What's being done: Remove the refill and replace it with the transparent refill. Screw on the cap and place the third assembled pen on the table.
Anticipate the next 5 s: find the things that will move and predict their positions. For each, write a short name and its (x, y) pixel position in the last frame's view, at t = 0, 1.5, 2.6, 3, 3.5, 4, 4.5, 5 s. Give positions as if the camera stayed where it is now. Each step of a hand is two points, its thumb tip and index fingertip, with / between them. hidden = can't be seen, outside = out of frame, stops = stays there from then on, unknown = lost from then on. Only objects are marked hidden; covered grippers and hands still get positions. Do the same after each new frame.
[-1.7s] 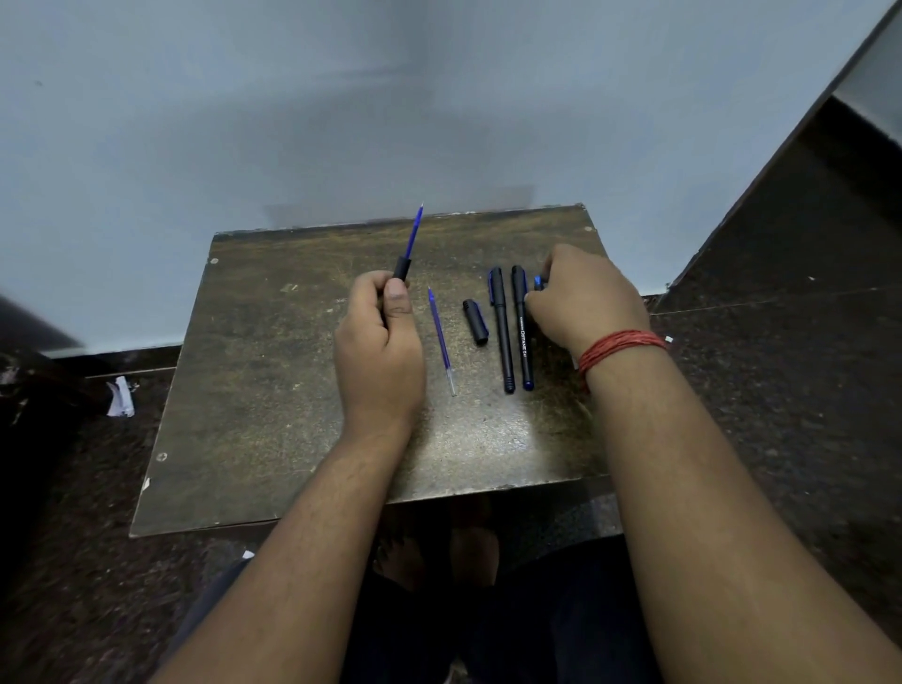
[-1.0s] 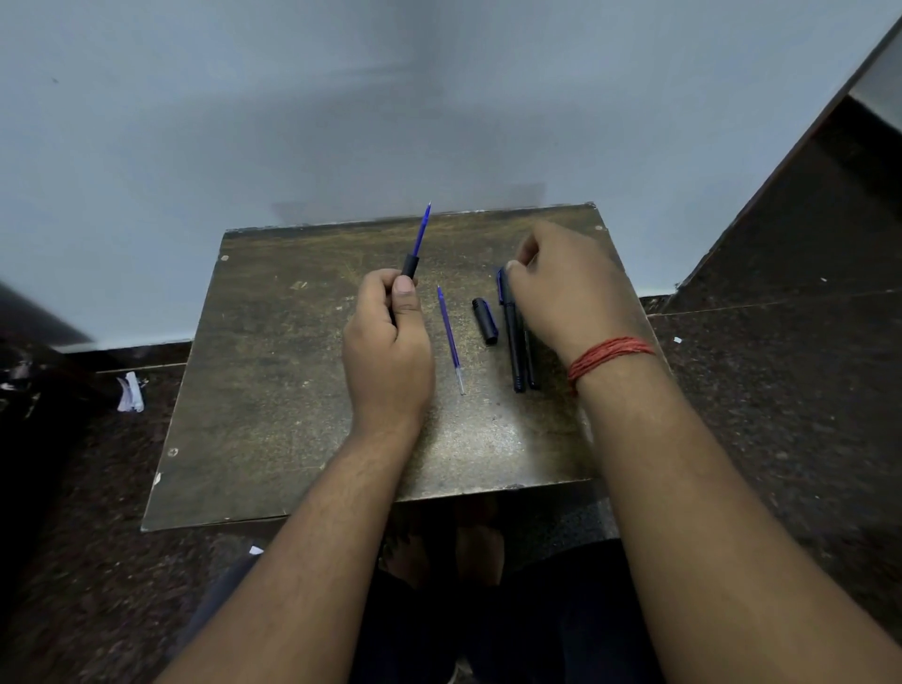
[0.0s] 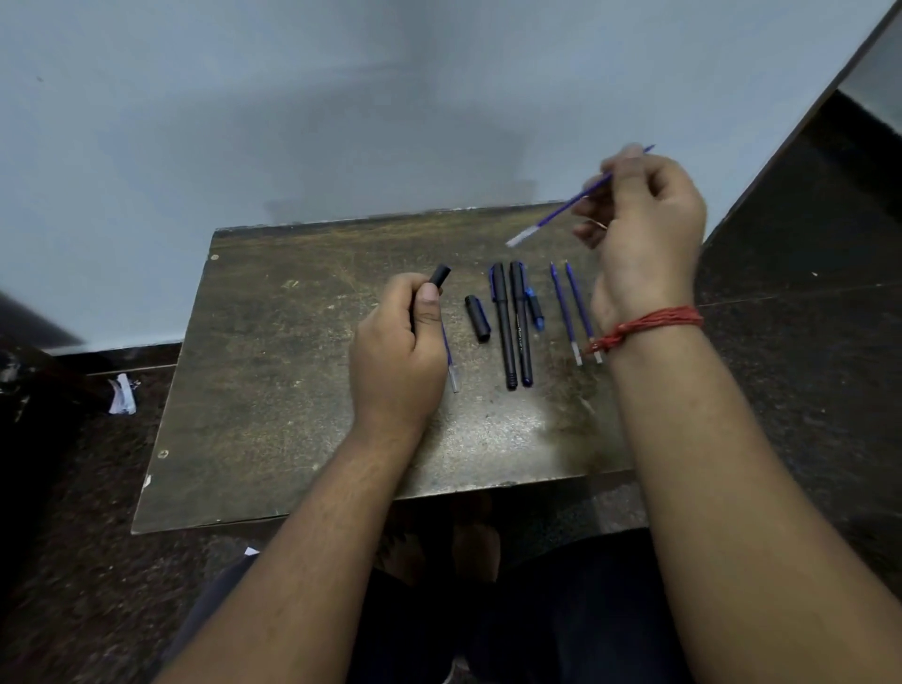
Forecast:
black pen barrel: (424, 298) (385, 290) (406, 292) (421, 297) (423, 298) (411, 291) (413, 294) (430, 300)
blue refill: (579, 196) (595, 318) (595, 318) (595, 318) (595, 318) (595, 318) hidden hidden
blue refill with clear end: (447, 347) (442, 334) (480, 241) (511, 227) (458, 249) (432, 241) (435, 243) (462, 252)
black pen grip with blue tip: (534, 307) (534, 307) (534, 307) (534, 307) (534, 307) (534, 307) (532, 285) (518, 199)
left hand: (422, 287)/(435, 299) (380, 277)/(403, 288) (405, 279)/(422, 296) (423, 287)/(434, 304) (424, 287)/(435, 302) (419, 284)/(422, 286) (421, 286)/(426, 292) (438, 292)/(440, 299)
right hand: (629, 153)/(604, 173) (436, 303)/(451, 296) (471, 235)/(478, 231) (506, 224)/(508, 222) (457, 223)/(453, 238) (578, 252)/(571, 264) (541, 287)/(560, 303) (518, 200)/(531, 194)

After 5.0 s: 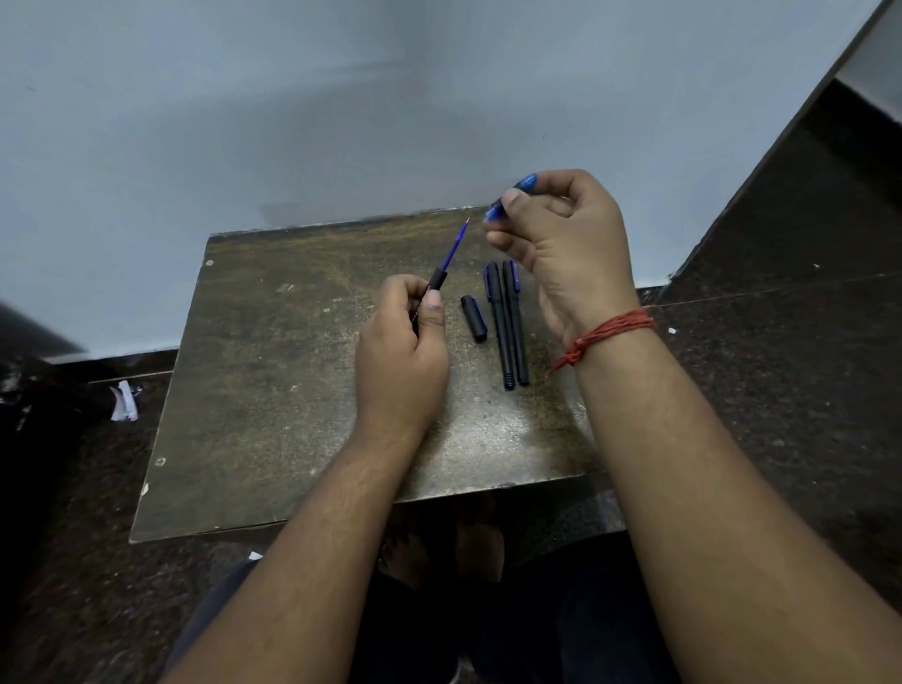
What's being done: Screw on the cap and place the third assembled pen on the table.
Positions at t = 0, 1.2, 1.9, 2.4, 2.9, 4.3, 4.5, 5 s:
black pen barrel: (424, 302) (428, 305) (426, 305) (428, 305) (428, 304) (400, 302) (398, 301) (429, 303)
black pen grip with blue tip: (510, 197) (464, 254) (457, 254) (458, 256) (455, 257) (418, 253) (415, 252) (456, 260)
black pen cap: (474, 317) (474, 317) (474, 317) (474, 317) (474, 317) (474, 317) (460, 306) (519, 219)
left hand: (432, 293)/(435, 300) (439, 300)/(441, 302) (435, 297)/(438, 302) (437, 297)/(440, 299) (437, 296)/(439, 298) (407, 294)/(410, 300) (403, 294)/(405, 297) (435, 299)/(436, 305)
right hand: (510, 199)/(524, 192) (446, 237)/(468, 254) (457, 247)/(462, 241) (448, 244)/(468, 250) (447, 236)/(461, 246) (455, 262)/(480, 260) (463, 298)/(467, 284) (524, 220)/(522, 199)

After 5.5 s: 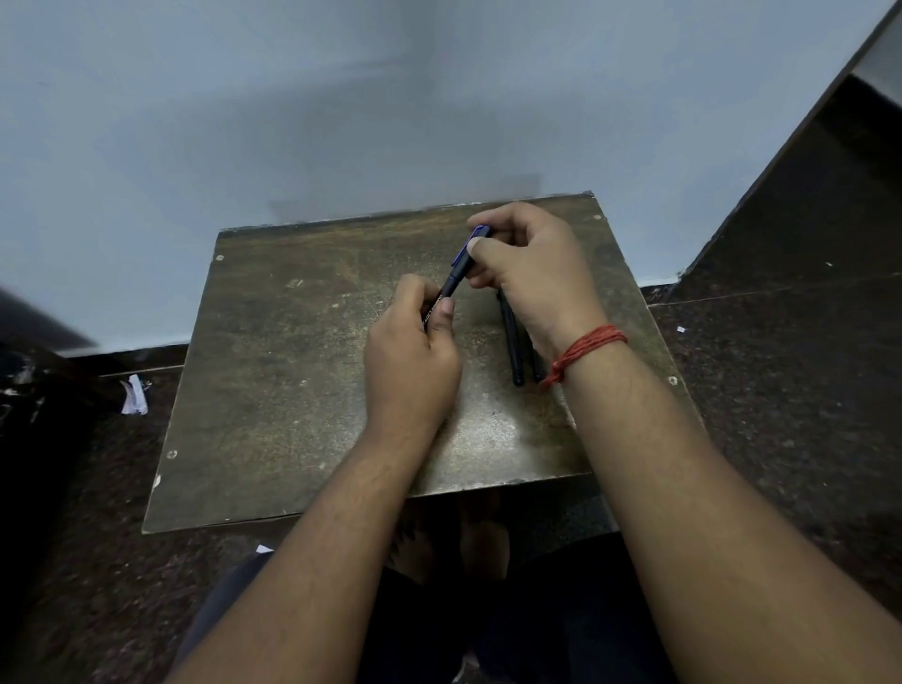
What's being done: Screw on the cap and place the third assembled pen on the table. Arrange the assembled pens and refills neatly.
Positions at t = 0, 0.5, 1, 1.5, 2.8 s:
black pen barrel: (438, 299) (474, 271) (478, 338) (479, 327) (373, 319)
black pen cap: (471, 250) (477, 225) (479, 279) (474, 286) hidden
capped black pen: (510, 331) (501, 317) (493, 302) (485, 289) (396, 387)
left hand: (442, 303)/(442, 308) (459, 302)/(462, 302) (434, 291)/(439, 295) (393, 281)/(397, 270) (374, 276)/(373, 264)
right hand: (478, 250)/(469, 228) (471, 246)/(477, 207) (471, 280)/(489, 264) (477, 308)/(498, 269) (522, 309)/(515, 285)

